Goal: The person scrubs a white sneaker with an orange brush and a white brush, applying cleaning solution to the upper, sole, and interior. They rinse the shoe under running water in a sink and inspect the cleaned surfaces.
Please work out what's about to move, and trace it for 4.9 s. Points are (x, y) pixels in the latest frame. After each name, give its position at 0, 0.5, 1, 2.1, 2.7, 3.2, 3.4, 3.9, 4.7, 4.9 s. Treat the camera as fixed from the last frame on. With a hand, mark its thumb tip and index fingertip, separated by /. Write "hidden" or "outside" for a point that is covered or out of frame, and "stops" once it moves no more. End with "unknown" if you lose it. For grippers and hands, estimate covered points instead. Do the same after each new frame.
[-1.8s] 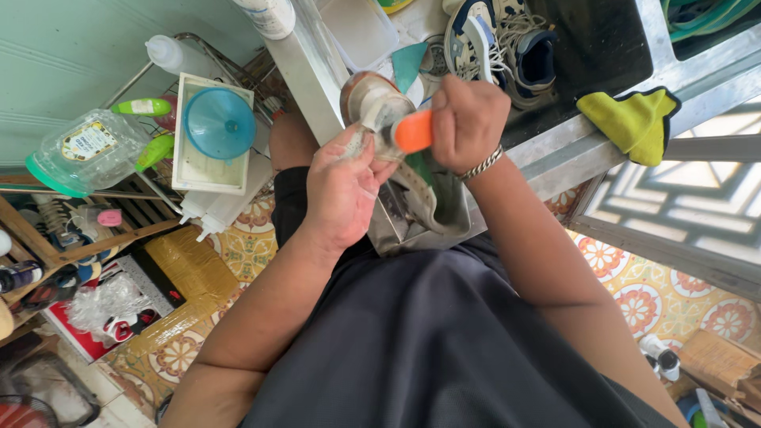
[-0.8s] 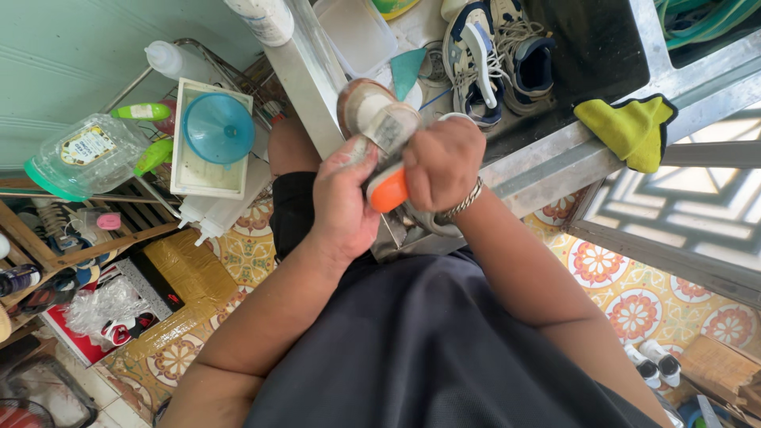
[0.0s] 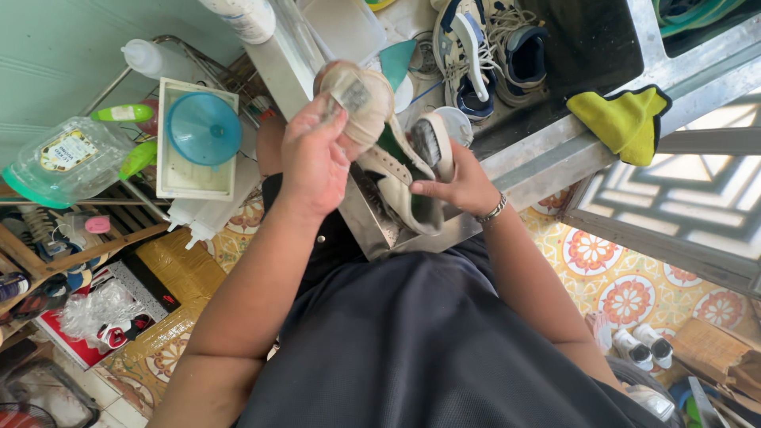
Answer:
white sneaker with green insole: (386, 155) (401, 112) (388, 57) (378, 30) outside (361, 1) outside (396, 29) (452, 101) (459, 108)
orange scrub brush: (434, 145) (450, 109) (476, 31) (431, 97) hidden hidden hidden hidden (406, 105) (406, 105)
white long-handled brush: (468, 53) (468, 53) (468, 53) (468, 53) (468, 53) (468, 53) (468, 53) (492, 48) (501, 128) (524, 168)
left hand: (344, 108)/(355, 85) (362, 101)/(348, 77) (349, 37)/(385, 33) (334, 7)/(381, 13) outside outside outside (364, 18)/(406, 24) (437, 99)/(452, 101) (450, 106)/(453, 105)
right hand: (416, 193)/(415, 138) (437, 144)/(441, 102) (456, 81)/(465, 60) (440, 113)/(443, 115) (364, 105)/(368, 104) (366, 107)/(365, 106) (374, 102)/(371, 100) (498, 88)/(510, 42) (513, 149)/(512, 143) (537, 195)/(529, 163)

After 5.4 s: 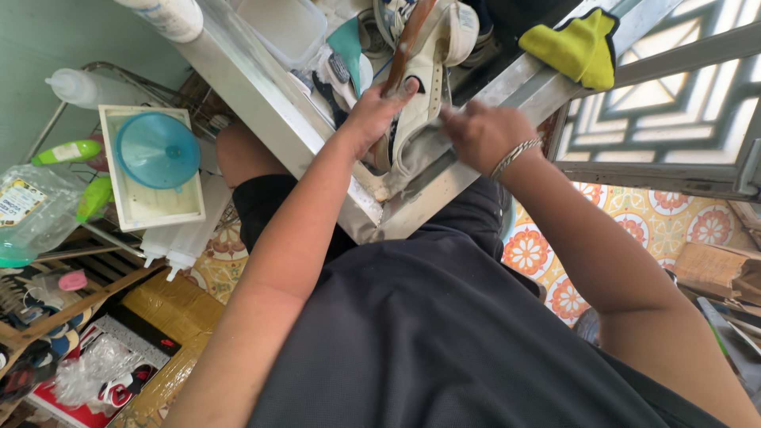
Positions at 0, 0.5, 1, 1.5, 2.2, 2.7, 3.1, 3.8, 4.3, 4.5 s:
white sneaker with green insole: (419, 83) (424, 90) (418, 90) (415, 91) (416, 92) (419, 89) (423, 90) (425, 96) (423, 98) (431, 99)
white long-handled brush: (438, 122) (414, 148) (449, 107) (430, 131) (429, 127) (449, 106) (420, 150) (415, 167) (419, 162) (414, 174)
left hand: (415, 85)/(415, 89) (410, 74)/(417, 92) (409, 70)/(409, 69) (404, 72)/(412, 69) (405, 67)/(413, 74) (405, 68)/(409, 75) (411, 77)/(413, 74) (416, 95)/(405, 69) (416, 96)/(408, 70) (423, 102)/(410, 62)
right hand: (442, 134)/(435, 119) (427, 160)/(420, 149) (463, 133)/(444, 105) (439, 144)/(427, 123) (432, 132)/(434, 131) (449, 133)/(434, 123) (440, 155)/(427, 136) (413, 186)/(409, 161) (420, 181)/(420, 151) (414, 184)/(411, 164)

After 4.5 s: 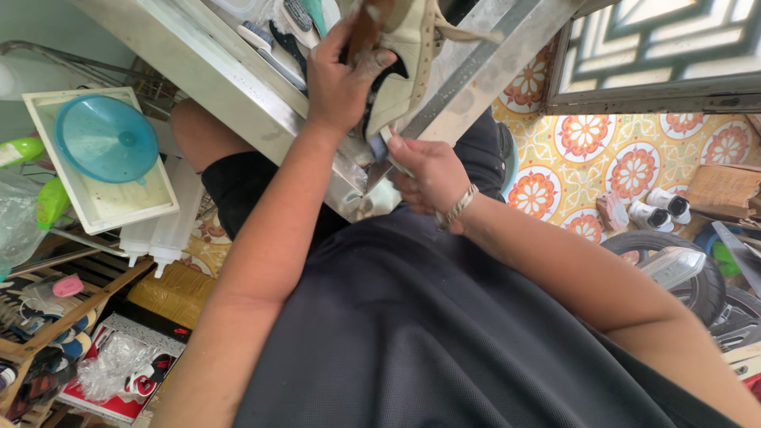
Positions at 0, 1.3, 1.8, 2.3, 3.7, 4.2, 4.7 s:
white sneaker with green insole: (402, 50) (393, 50) (389, 57) (391, 52) outside (388, 13) (390, 21)
white long-handled brush: (392, 145) (401, 123) (378, 124) (414, 80) (413, 10) (409, 78) (398, 96)
left hand: (393, 55)/(373, 8) (377, 29)/(376, 37) (374, 21)/(385, 39) (379, 20)/(382, 39) outside (382, 17)/(379, 13) (372, 10)/(381, 17)
right hand: (397, 155)/(391, 131) (411, 148)/(404, 113) (409, 130)/(389, 113) (416, 87)/(416, 79) (430, 24)/(411, 8) (424, 84)/(414, 76) (417, 96)/(396, 87)

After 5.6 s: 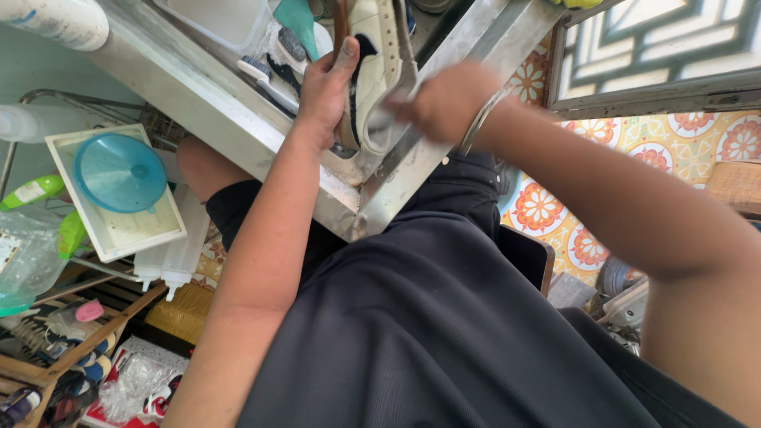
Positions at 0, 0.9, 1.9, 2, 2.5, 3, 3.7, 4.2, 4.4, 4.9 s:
white sneaker with green insole: (377, 62) (379, 65) (377, 73) (385, 70) (373, 67) (302, 40) (267, 47) (334, 128) (326, 156) (366, 154)
white long-handled brush: (388, 115) (399, 124) (394, 143) (389, 159) (400, 145) (395, 97) (389, 29) (396, 100) (383, 118) (395, 131)
left hand: (351, 45)/(369, 57) (359, 54)/(370, 61) (360, 71)/(363, 62) (371, 80)/(365, 56) (346, 69)/(350, 55) (247, 54)/(303, 20) (305, 82)/(289, 37) (381, 145)/(329, 87) (310, 134)/(310, 101) (378, 215)/(360, 115)
right hand: (406, 114)/(384, 108) (418, 144)/(401, 114) (405, 120)/(404, 151) (391, 149)/(392, 170) (414, 150)/(406, 143) (377, 79)/(376, 78) (409, 46)/(397, 31) (428, 112)/(394, 94) (430, 130)/(389, 114) (412, 155)/(389, 120)

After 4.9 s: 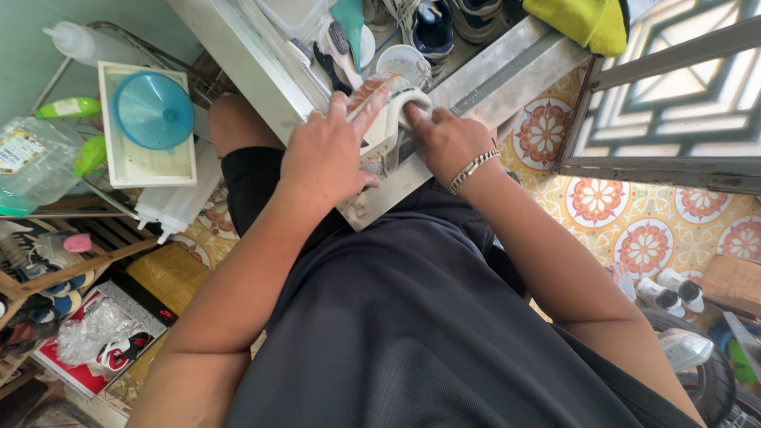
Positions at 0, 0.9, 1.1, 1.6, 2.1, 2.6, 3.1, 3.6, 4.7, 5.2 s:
white long-handled brush: (410, 117) (384, 162) (404, 136) (409, 118) (377, 158) (402, 113) (402, 118) (397, 115) (409, 117) (397, 124)
left hand: (375, 186)/(381, 86) (365, 186)/(374, 70) (367, 186)/(374, 69) (366, 185)/(374, 67) (369, 182)/(373, 65) (368, 178)/(372, 66) (369, 182)/(370, 72) (368, 179)/(367, 64) (370, 182)/(365, 70) (369, 180)/(361, 68)
right hand: (419, 143)/(407, 105) (424, 181)/(393, 146) (425, 164)/(402, 138) (427, 134)/(407, 112) (407, 171)/(389, 138) (399, 144)/(400, 104) (412, 147)/(412, 108) (400, 159)/(394, 118) (420, 142)/(409, 112) (406, 160)/(393, 123)

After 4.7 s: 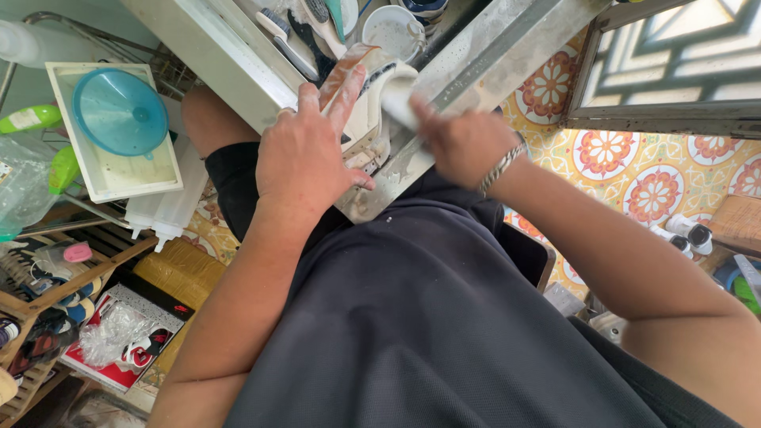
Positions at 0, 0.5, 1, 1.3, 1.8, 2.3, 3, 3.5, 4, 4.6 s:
white sneaker with green insole: (363, 119) (363, 118) (355, 120) (347, 146) (344, 161) (352, 166) (378, 171) (381, 173) (381, 169) (318, 148)
white long-handled brush: (407, 109) (394, 118) (448, 89) (411, 102) (380, 115) (433, 111) (355, 95) (368, 83) (379, 68) (485, 72)
left hand: (371, 188)/(355, 65) (369, 185)/(350, 64) (371, 168)/(334, 63) (363, 152)/(292, 106) (310, 94)/(262, 41) (333, 55)/(334, 70) (366, 54)/(377, 50) (362, 66)/(373, 47) (364, 66)/(373, 55) (255, 93)/(275, 41)
right hand: (421, 137)/(406, 104) (406, 158)/(389, 117) (463, 124)/(456, 83) (399, 132)/(400, 107) (373, 176)/(365, 121) (452, 132)/(466, 96) (411, 13)/(397, 34) outside/(424, 27) outside/(436, 10) (571, 35)/(545, 42)

